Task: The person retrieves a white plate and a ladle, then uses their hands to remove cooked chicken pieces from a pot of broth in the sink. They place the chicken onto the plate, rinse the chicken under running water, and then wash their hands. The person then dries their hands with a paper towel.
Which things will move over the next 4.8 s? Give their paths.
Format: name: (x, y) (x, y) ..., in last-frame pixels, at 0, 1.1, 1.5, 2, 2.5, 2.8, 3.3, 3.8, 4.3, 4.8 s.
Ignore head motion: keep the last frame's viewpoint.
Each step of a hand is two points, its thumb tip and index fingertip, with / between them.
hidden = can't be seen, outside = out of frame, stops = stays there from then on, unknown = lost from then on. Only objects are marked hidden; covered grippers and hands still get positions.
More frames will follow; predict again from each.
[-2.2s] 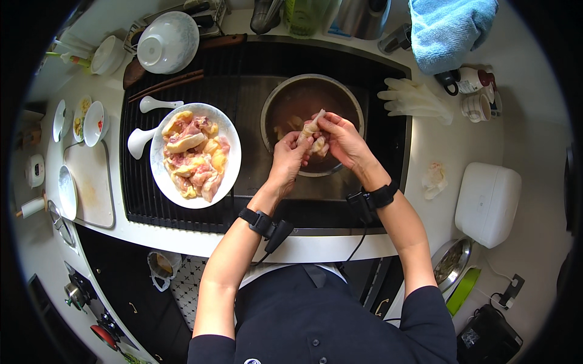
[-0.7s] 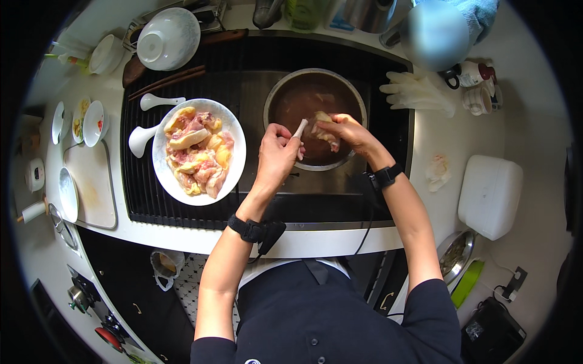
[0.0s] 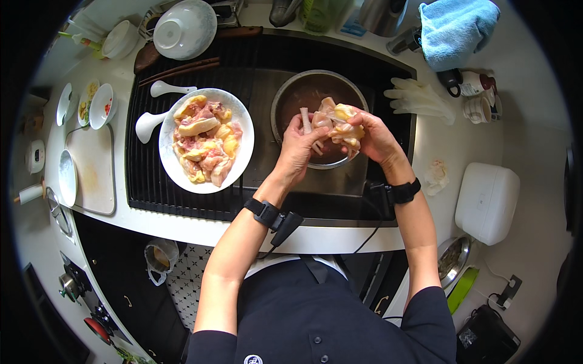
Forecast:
chicken foot: (308, 127) (307, 147) (279, 143) (242, 139) (204, 136) stops
handful of chicken chunks: (339, 126) (320, 120) (198, 120) (217, 121) (210, 112) stops
chicken wing and skin piece: hidden hidden hidden hidden hidden (292, 136) (324, 126) (285, 117) (167, 128) (187, 114)
left hand: (326, 126)/(319, 117) (312, 123)/(313, 112) (189, 127)/(187, 106) (215, 148)/(214, 111) (210, 149)/(187, 115) (237, 159)/(227, 131) (282, 164)/(286, 142) (303, 161)/(272, 115) (219, 154)/(218, 139) (175, 144)/(185, 139)
right hand: (350, 121)/(334, 112) (323, 139)/(314, 123) (205, 153)/(191, 120) (301, 105)/(298, 90) (293, 143)/(289, 128) (289, 144)/(285, 137) (321, 132)/(320, 118) (280, 136)/(275, 93) (147, 155)/(144, 114) (167, 133)/(166, 104)

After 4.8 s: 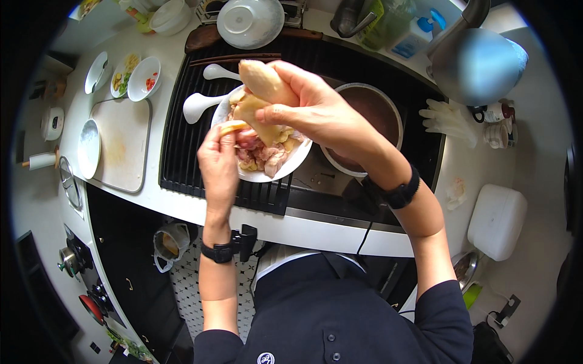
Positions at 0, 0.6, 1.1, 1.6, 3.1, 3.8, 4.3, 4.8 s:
chicken wing and skin piece: (261, 100) (290, 124) stops
left hand: (233, 128)/(243, 125) (259, 141)/(252, 113) (287, 139)/(287, 118) (312, 153)/(321, 137) (233, 140)/(219, 118) (245, 140)/(246, 119) stops
right hand: (253, 112)/(248, 85) (348, 131)/(341, 116) (348, 157)/(341, 143) (355, 136)/(343, 137) (308, 115)/(294, 82) (348, 155)/(346, 139) (353, 136)/(351, 125) (354, 155)/(349, 147)

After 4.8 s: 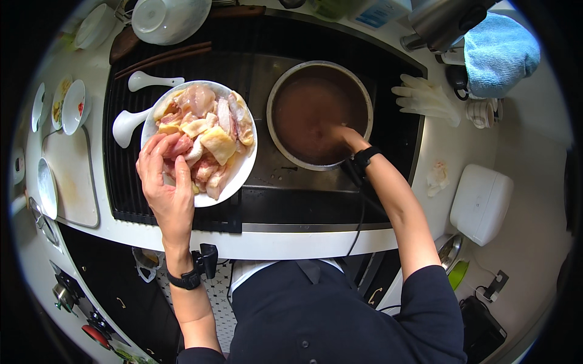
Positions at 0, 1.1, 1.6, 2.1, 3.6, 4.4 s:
left hand: (181, 158)/(177, 136) (139, 161)/(150, 140) (168, 168)/(163, 148) (280, 193)/(288, 177) (296, 193)/(298, 178) (272, 142)/(260, 131)
right hand: (318, 140)/(312, 132) (200, 149)/(187, 136) (357, 116)/(348, 102) (320, 113)/(318, 93) (225, 138)/(195, 96) (359, 108)/(365, 98)

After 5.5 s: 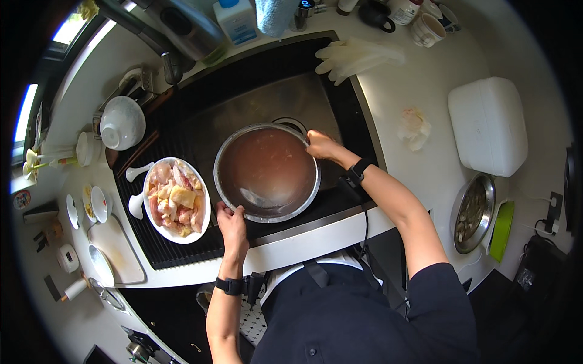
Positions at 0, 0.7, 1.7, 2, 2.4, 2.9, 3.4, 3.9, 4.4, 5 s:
white deep plate: (177, 200) (177, 200) (177, 200) (177, 200) (177, 200) (177, 200) (177, 200) (177, 202) (203, 181) (236, 142)
stainless steel basin: (267, 173) (266, 179) (259, 177) (265, 175) (268, 171) (264, 133) stops
pile of raw chicken pieces: (176, 197) (176, 197) (176, 197) (176, 197) (176, 197) (176, 197) (176, 197) (179, 196) (210, 172) (271, 129)
left hand: (241, 206)/(234, 202) (237, 207)/(229, 205) (238, 177)/(227, 178) (245, 144)/(234, 145) (244, 133)/(232, 136) (236, 174)/(229, 170) (220, 217)/(231, 210) (175, 226)/(167, 212) (190, 199)/(181, 188) (224, 142)/(205, 125)
right hand: (310, 148)/(309, 142) (307, 158)/(305, 151) (302, 169)/(305, 167) (302, 172)/(307, 169) (303, 171)/(308, 165) (310, 118)/(309, 111) (306, 117)/(306, 105) (211, 179)/(214, 177) (253, 158)/(255, 160) (289, 136)/(289, 133)

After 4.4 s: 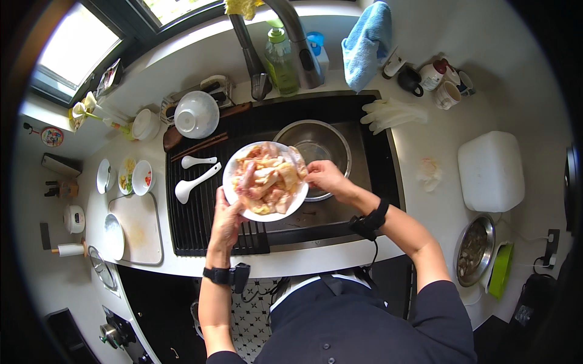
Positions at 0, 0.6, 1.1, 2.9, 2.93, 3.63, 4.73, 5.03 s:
white deep plate: (265, 181) (296, 160) (319, 146) (325, 152) (327, 151) (285, 154) (224, 203) (228, 206)
crumpled paper towel: (429, 174) (429, 174) (429, 174) (429, 174) (429, 174) (429, 174) (429, 174) (417, 175)
pile of raw chicken pieces: (268, 178) (318, 162) stops
left hand: (245, 195)/(237, 185) (283, 159)/(270, 141) (298, 159)/(289, 146) (302, 166)/(297, 152) (307, 167)/(300, 150) (268, 166)/(262, 140) (210, 225)/(185, 214) (320, 192)/(312, 173)
right hand: (303, 177)/(303, 180) (332, 168)/(330, 167) (279, 109)/(267, 79) (307, 123)/(303, 131) (309, 125)/(305, 133) (331, 153)/(331, 137) (400, 153)/(407, 135) (413, 166)/(417, 160)

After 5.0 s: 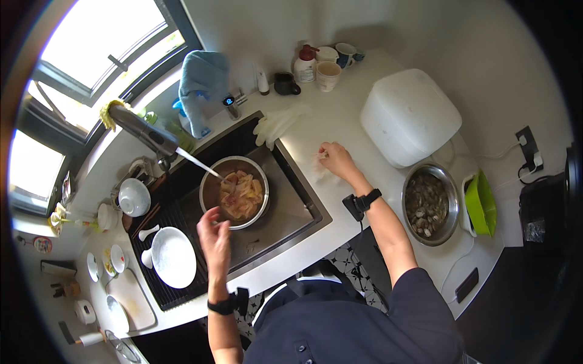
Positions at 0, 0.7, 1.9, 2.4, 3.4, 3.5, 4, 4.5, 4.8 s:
crumpled paper towel: (324, 167) (247, 191) (254, 177) (253, 185) (244, 191) (239, 183) (245, 236) (229, 340) outside
left hand: (227, 224)/(218, 211) (229, 189)/(228, 185) (233, 171)/(258, 162) (244, 170)/(258, 180) (255, 186)/(252, 177) (264, 186)/(254, 174) (224, 206)/(246, 186) (200, 322)/(197, 310) outside
right hand: (319, 160)/(321, 151) (266, 179)/(272, 171) (283, 161)/(251, 172) (254, 214)/(251, 175) (253, 196)/(251, 164) (251, 208)/(244, 172) (234, 260)/(215, 242) (202, 320)/(175, 320) outside

